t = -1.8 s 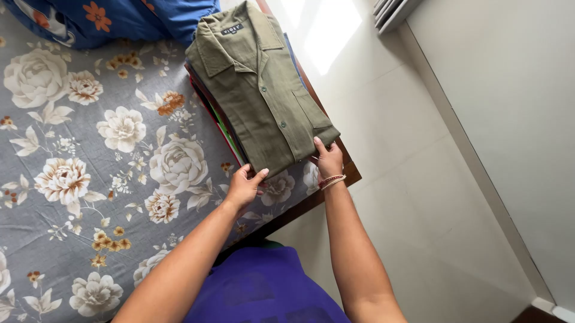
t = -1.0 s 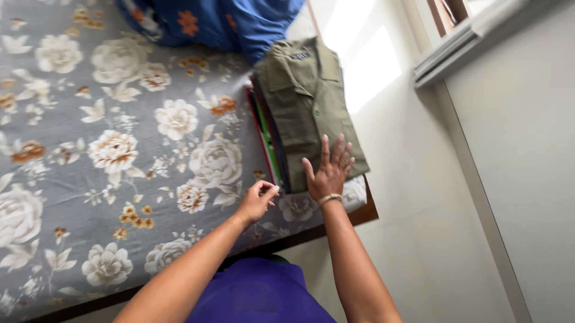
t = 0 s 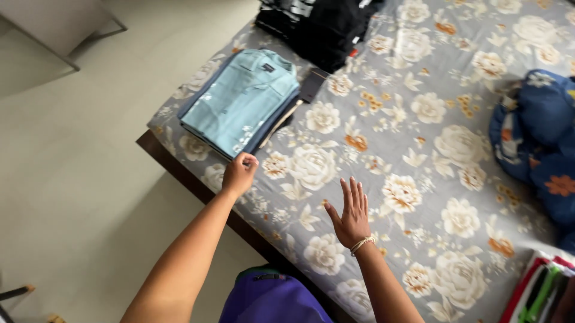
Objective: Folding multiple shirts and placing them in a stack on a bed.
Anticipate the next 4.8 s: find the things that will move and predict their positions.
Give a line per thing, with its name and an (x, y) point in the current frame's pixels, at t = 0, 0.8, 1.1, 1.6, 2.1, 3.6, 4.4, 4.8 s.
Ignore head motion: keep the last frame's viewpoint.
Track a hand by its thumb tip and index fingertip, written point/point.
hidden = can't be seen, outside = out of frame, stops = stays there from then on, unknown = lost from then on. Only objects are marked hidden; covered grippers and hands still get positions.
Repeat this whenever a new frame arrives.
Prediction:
light teal button shirt with white embroidery: (241, 100) (247, 114) (244, 113) (269, 86) (406, 195) (407, 240) (415, 248) (414, 244)
left hand: (258, 161)/(254, 160) (221, 141)/(218, 147) (220, 134)/(214, 140) (261, 83)/(250, 61) (410, 203)/(417, 190) (361, 255)/(371, 248) (412, 234)/(406, 227) (410, 236)/(403, 228)
right hand: (326, 205)/(343, 180) (282, 169)/(295, 145) (281, 169)/(294, 146) (308, 158)/(317, 144) (404, 212)/(367, 202) (404, 274)/(405, 284) (415, 244)/(427, 237) (430, 264)/(440, 259)

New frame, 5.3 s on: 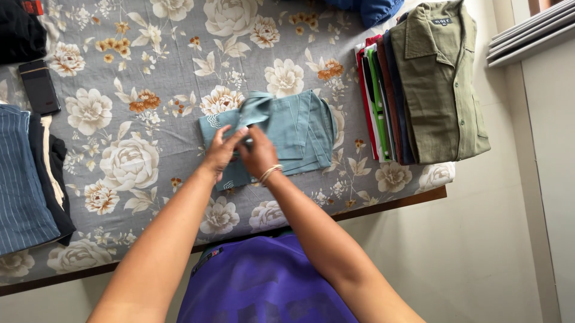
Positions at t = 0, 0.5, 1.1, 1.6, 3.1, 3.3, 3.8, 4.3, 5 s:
light teal button shirt with white embroidery: (270, 139) (217, 149) (216, 160) (213, 153) (228, 154) (229, 161) (226, 167) (225, 158) (220, 156)
left hand: (243, 132)/(233, 128) (112, 152)/(110, 147) (162, 187)/(165, 165) (132, 146)/(140, 139) (130, 237)/(113, 241) (131, 245)/(116, 248) (146, 185)/(151, 174) (128, 176)/(114, 160) (146, 139)/(141, 113)
right hand: (240, 144)/(244, 130) (245, 169)/(247, 160) (292, 146)/(305, 127) (289, 105)/(289, 97) (337, 188)/(352, 188) (337, 198)/(352, 198) (282, 169)/(292, 148) (233, 180)/(240, 152) (251, 139)/(256, 119)

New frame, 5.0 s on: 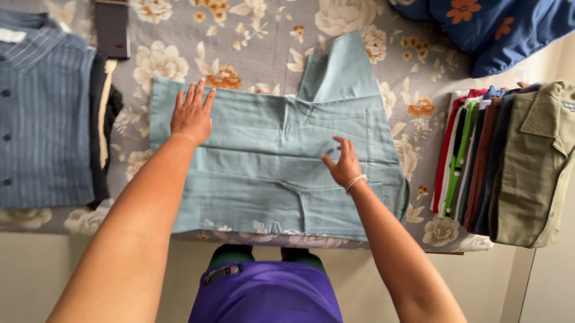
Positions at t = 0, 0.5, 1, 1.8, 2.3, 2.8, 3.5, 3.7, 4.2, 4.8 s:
light teal button shirt with white embroidery: (280, 161) (274, 161) (280, 160) (279, 162) (281, 165) (283, 190) (278, 209) (280, 212) (288, 221) (288, 212)
left hand: (208, 120)/(212, 91) (206, 106)/(208, 91) (207, 107)/(205, 97) (213, 111)/(205, 96) (194, 117)/(195, 108) (183, 181)/(191, 176) (167, 216)/(170, 208) (166, 219)/(169, 212) (285, 265)/(297, 235) (305, 230)/(309, 221)
right hand: (323, 157)/(335, 137) (352, 85)/(377, 69) (362, 62)/(371, 59) (308, 50)/(313, 47) (332, 70)/(340, 64) (350, 181)/(368, 179) (322, 248)/(324, 238) (325, 249)/(323, 242) (309, 264)/(303, 258) (365, 237)/(368, 226)

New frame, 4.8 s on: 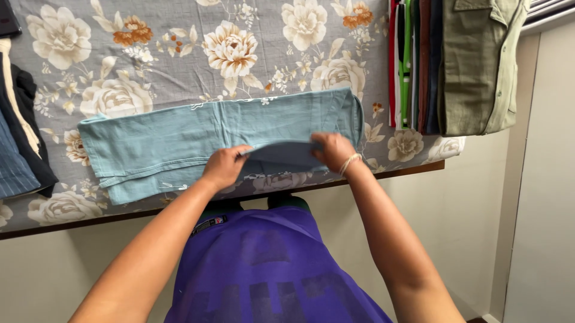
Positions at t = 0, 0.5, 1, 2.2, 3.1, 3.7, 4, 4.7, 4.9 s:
left hand: (248, 157)/(251, 149) (241, 153)/(235, 151) (243, 157)/(233, 152) (144, 173)/(109, 168) (113, 115)/(102, 109) (104, 127)/(92, 119) (94, 115)/(81, 117) (95, 131)/(101, 127) (95, 129)/(94, 124)
right hand: (312, 152)/(313, 141) (312, 144)/(325, 136) (320, 152)/(324, 154) (264, 183)/(261, 153) (234, 182)/(241, 156) stops

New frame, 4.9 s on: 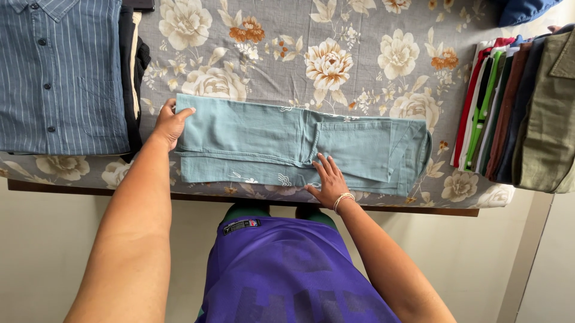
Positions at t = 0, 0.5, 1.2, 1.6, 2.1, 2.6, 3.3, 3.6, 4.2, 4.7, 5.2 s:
light teal button shirt with white embroidery: (301, 149) (300, 148) (327, 150) (377, 155) (366, 154) (358, 151) (407, 156) (397, 173) (509, 159) outside outside
left hand: (193, 109)/(188, 103) (190, 131)/(174, 123) (254, 126)/(245, 108) (395, 153)/(386, 134) (398, 177)/(396, 156) (301, 155)/(288, 147) (441, 219)/(454, 196) (433, 289)/(445, 261) (498, 235)/(479, 206) (559, 185)/(544, 181) (569, 195)/(559, 190)
right hand: (306, 188)/(315, 162) (306, 187)/(314, 161) (311, 175)/(322, 152) (406, 156)/(392, 139) (401, 154)/(398, 149) (366, 182)/(374, 157) (400, 150)/(384, 141) (414, 147)/(395, 133) (563, 191)/(539, 158) outside outside

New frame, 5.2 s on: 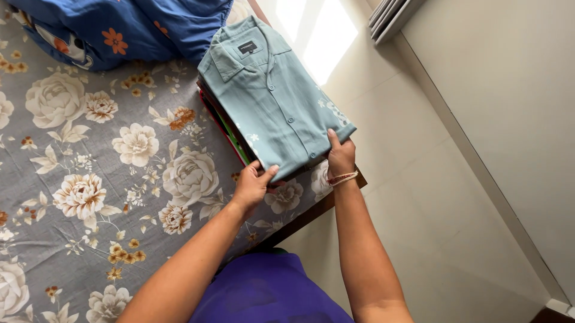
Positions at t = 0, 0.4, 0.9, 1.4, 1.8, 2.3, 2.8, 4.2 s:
left hand: (276, 166)/(278, 164) (281, 174)/(281, 176) (244, 96)/(239, 93) (252, 112)/(243, 107) (273, 151)/(257, 137) (246, 179)/(235, 166) (116, 243)/(112, 233) outside
right hand: (330, 130)/(328, 128) (332, 144)/(330, 143) (325, 140)/(324, 135) (326, 141)/(326, 137) (320, 140)/(342, 133) (272, 151)/(286, 122) (127, 244)/(105, 212) outside

